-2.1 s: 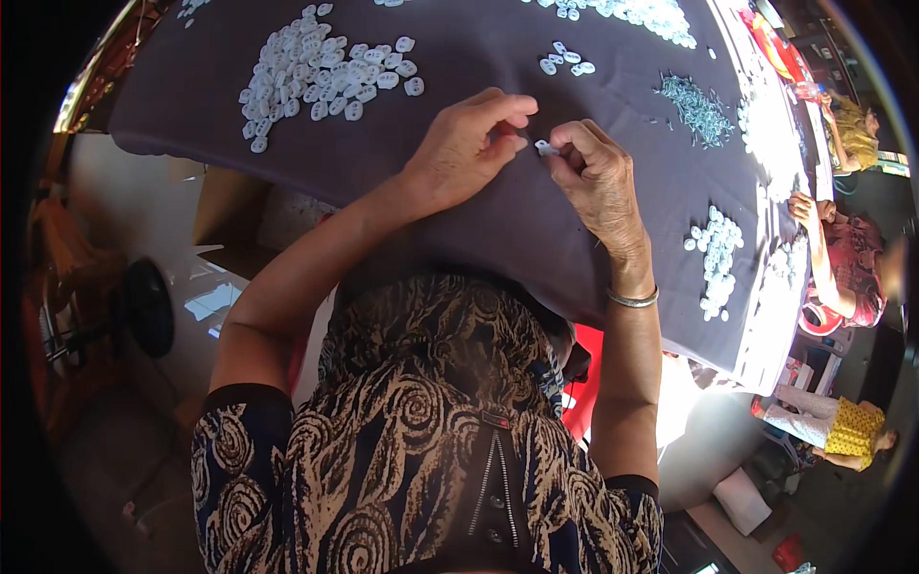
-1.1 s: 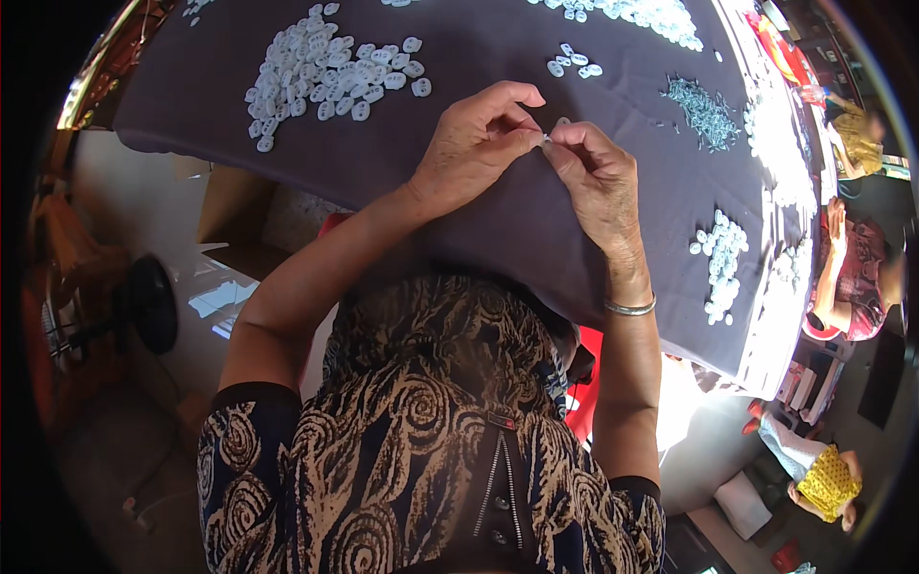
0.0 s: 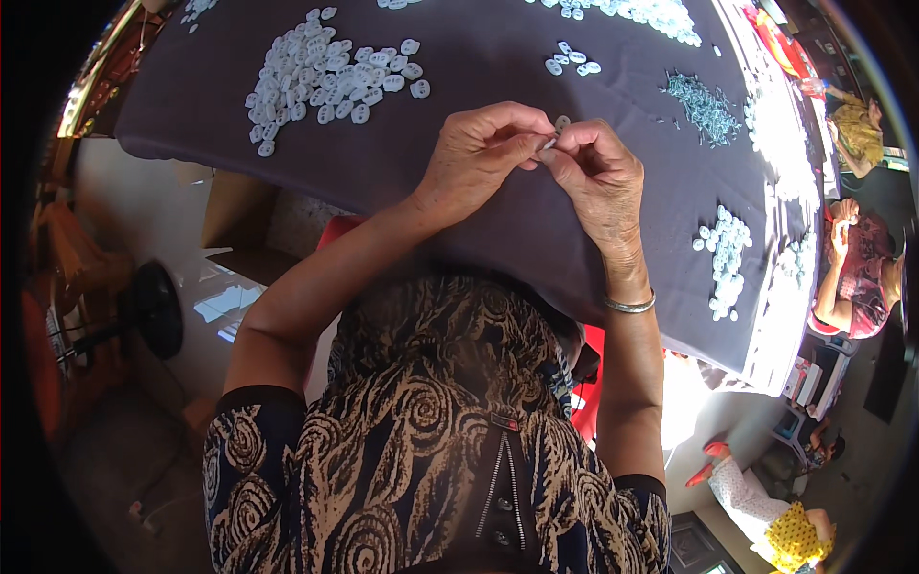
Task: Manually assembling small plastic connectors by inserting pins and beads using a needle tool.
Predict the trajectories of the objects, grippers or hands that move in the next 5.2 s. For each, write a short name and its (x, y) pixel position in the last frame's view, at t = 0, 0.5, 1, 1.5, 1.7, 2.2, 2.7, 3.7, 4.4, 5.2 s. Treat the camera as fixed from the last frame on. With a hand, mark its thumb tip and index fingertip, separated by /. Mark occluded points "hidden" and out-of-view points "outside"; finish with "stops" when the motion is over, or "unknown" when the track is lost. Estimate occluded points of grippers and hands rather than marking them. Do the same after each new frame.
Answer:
small white plastic insert: (549, 142) (550, 141) (545, 143) (545, 151) (544, 150) (533, 136) (538, 137) (536, 129) (530, 132) (523, 123)
tiny metal pin: hidden hidden hidden hidden hidden (628, 167) (605, 153) (541, 119) (532, 124) (529, 114)
left hand: (541, 138)/(550, 128) (537, 139)/(544, 132) (534, 137)/(540, 129) (541, 154)/(547, 142) (537, 148)/(544, 137) (526, 135)/(537, 125) (531, 135)/(540, 120) (530, 130)/(532, 102) (526, 131)/(526, 102) (519, 124)/(515, 99)
right hand: (551, 149)/(557, 145) (550, 149)/(556, 136) (558, 147)/(555, 144) (560, 152)/(560, 160) (560, 148)/(552, 156) (659, 161)/(659, 158) (628, 172)/(634, 174) (550, 107)/(539, 112) (537, 118)/(532, 122) (586, 121)/(589, 119)

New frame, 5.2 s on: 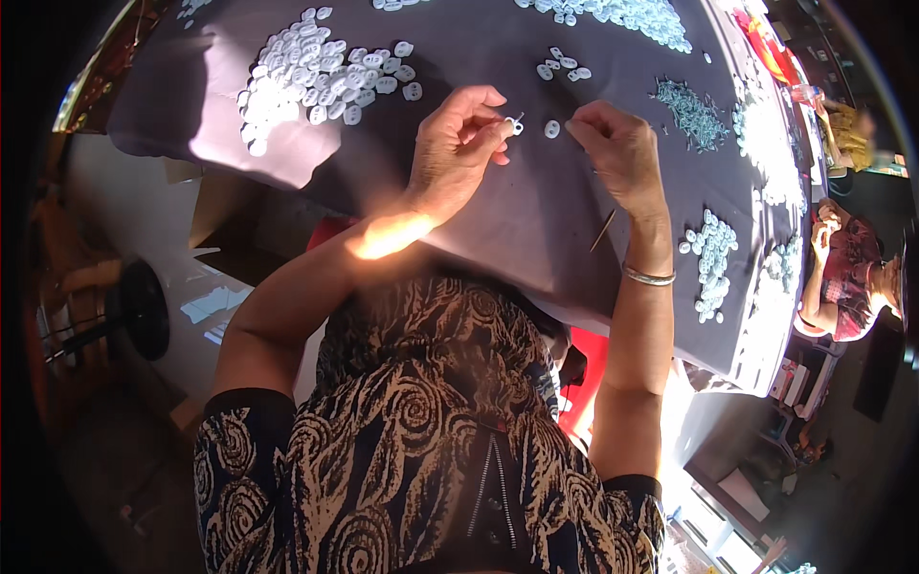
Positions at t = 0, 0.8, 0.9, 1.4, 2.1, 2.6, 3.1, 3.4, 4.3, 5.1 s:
white oval plastic shell: (551, 129) (555, 106) (553, 104) (553, 116) (528, 108) (527, 111) (516, 123) (522, 124) (521, 134) hidden
left hand: (510, 128)/(506, 102) (513, 129)/(509, 105) (513, 128)/(509, 104) (511, 128)/(508, 103) (513, 130)/(510, 104) (514, 132)/(513, 107) (513, 130)/(511, 106) (510, 130)/(511, 106) (516, 134)/(520, 110) (500, 138)/(524, 118)
right hand: (576, 125)/(579, 124) (556, 113)/(557, 102) (557, 108)/(557, 97) (563, 115)/(563, 107) (543, 107)/(531, 99) (541, 109)/(529, 101) (529, 120)/(521, 115) (526, 141)/(526, 121) (507, 148)/(522, 118) (490, 153)/(520, 154)

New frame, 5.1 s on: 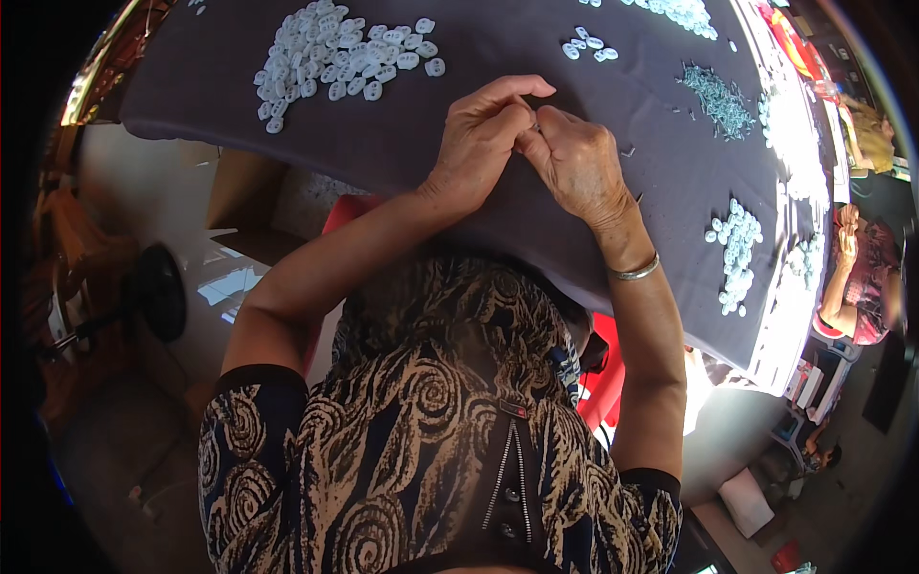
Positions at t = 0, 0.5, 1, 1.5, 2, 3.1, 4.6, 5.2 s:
left hand: (527, 117)/(551, 98) (476, 71)/(480, 67) (474, 67)/(478, 42) (402, 46)/(408, 35) (387, 29)/(394, 17) (393, 9)/outside (573, 51)/(594, 34) (560, 74)/(595, 55)
right hand: (516, 133)/(546, 134) (545, 114)/(581, 132) (547, 106)/(583, 127) (537, 118)/(573, 135) (541, 117)/(576, 134) (538, 137)/(573, 149) (525, 141)/(555, 144) (541, 130)/(563, 132)

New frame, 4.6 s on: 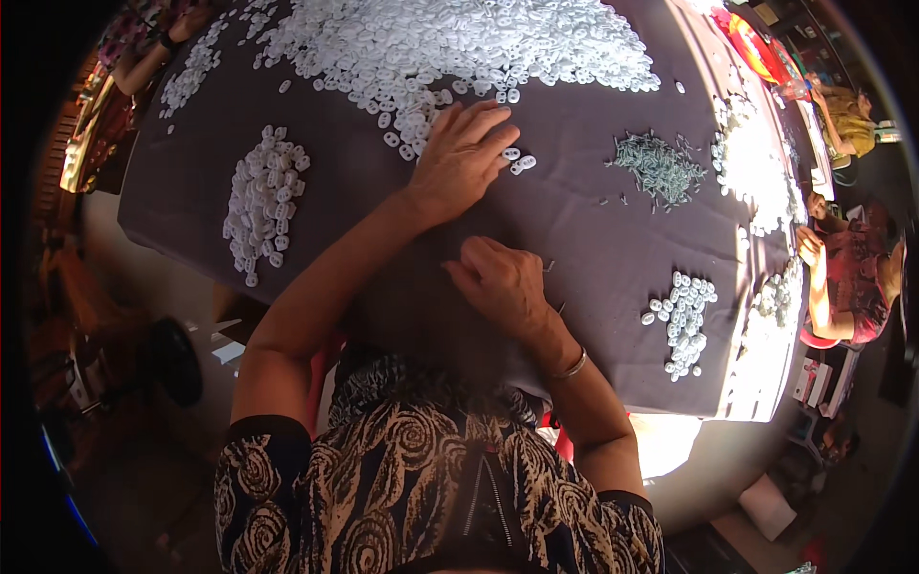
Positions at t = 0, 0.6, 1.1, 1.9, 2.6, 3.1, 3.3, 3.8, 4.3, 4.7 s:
left hand: (495, 154)/(513, 132) (483, 185)/(512, 162) (470, 183)/(501, 162) (487, 187)/(505, 153) (486, 212)/(495, 191) (486, 213)/(492, 194) (487, 211)/(492, 193) (487, 212)/(494, 191) (484, 218)/(488, 193) (483, 213)/(486, 185)
right hand: (452, 265)/(478, 267) (464, 256)/(483, 256) (542, 176)/(538, 165) (525, 172)/(528, 163) (497, 206)/(494, 204) (495, 208)/(493, 208) (495, 210)/(494, 209) (494, 207)/(492, 207) (494, 215)/(491, 218) (493, 209)/(488, 214)

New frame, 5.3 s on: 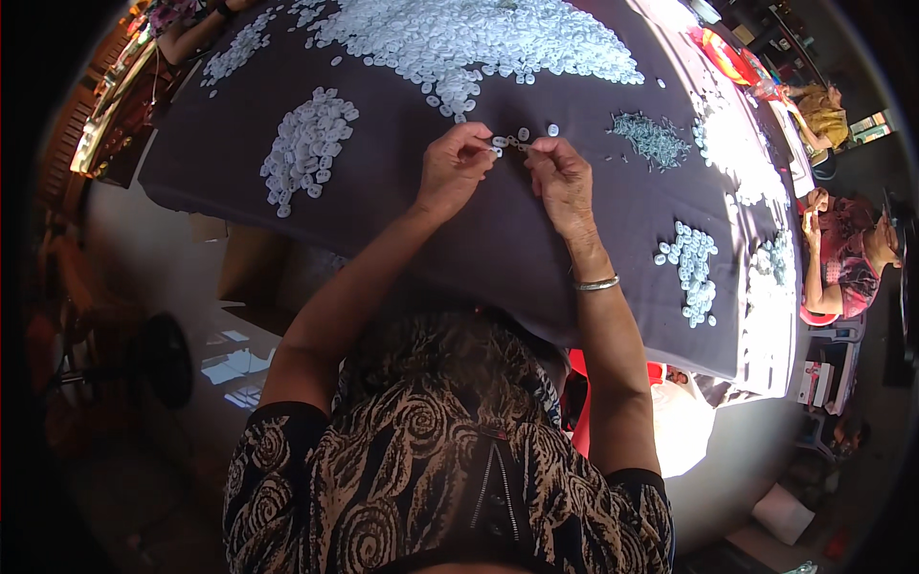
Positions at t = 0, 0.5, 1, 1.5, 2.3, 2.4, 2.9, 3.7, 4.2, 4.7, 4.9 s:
small white plastic insert: (497, 151) (494, 149) (497, 155) (499, 155) (499, 175) (501, 174) (498, 176) (498, 176) (504, 175) (511, 178) (502, 174)
left hand: (494, 154)/(490, 133) (488, 151)/(481, 130) (492, 157)/(485, 139) (495, 156)/(487, 136) (496, 177)/(492, 156) (497, 175)/(493, 154) (495, 177)/(491, 153) (495, 176)/(489, 153) (502, 174)/(496, 149) (505, 178)/(500, 156) (498, 175)/(492, 163)
right hand: (535, 152)/(531, 154) (535, 131)/(537, 122) (534, 133)/(526, 123) (533, 155)/(529, 153) (591, 148)/(577, 176) (594, 149)/(580, 184) (568, 157)/(577, 186) (613, 132)/(662, 93) (650, 88)/(698, 60) (580, 168)/(584, 150) (584, 187)/(585, 184)

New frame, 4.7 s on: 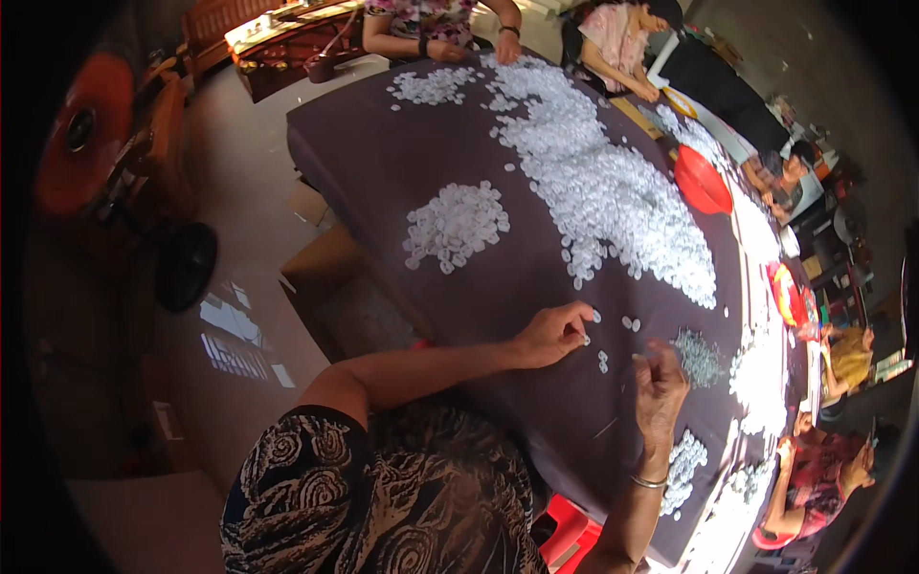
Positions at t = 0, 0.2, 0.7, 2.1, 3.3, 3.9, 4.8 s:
tiny metal pin: hidden hidden hidden (628, 365) (592, 343) (587, 343) hidden
right hand: (642, 357)/(650, 344) (635, 371)/(637, 369) (628, 409)/(635, 407) (635, 363)/(635, 363) (601, 334)/(597, 333) (593, 337)/(588, 339) (584, 338)/(586, 341)

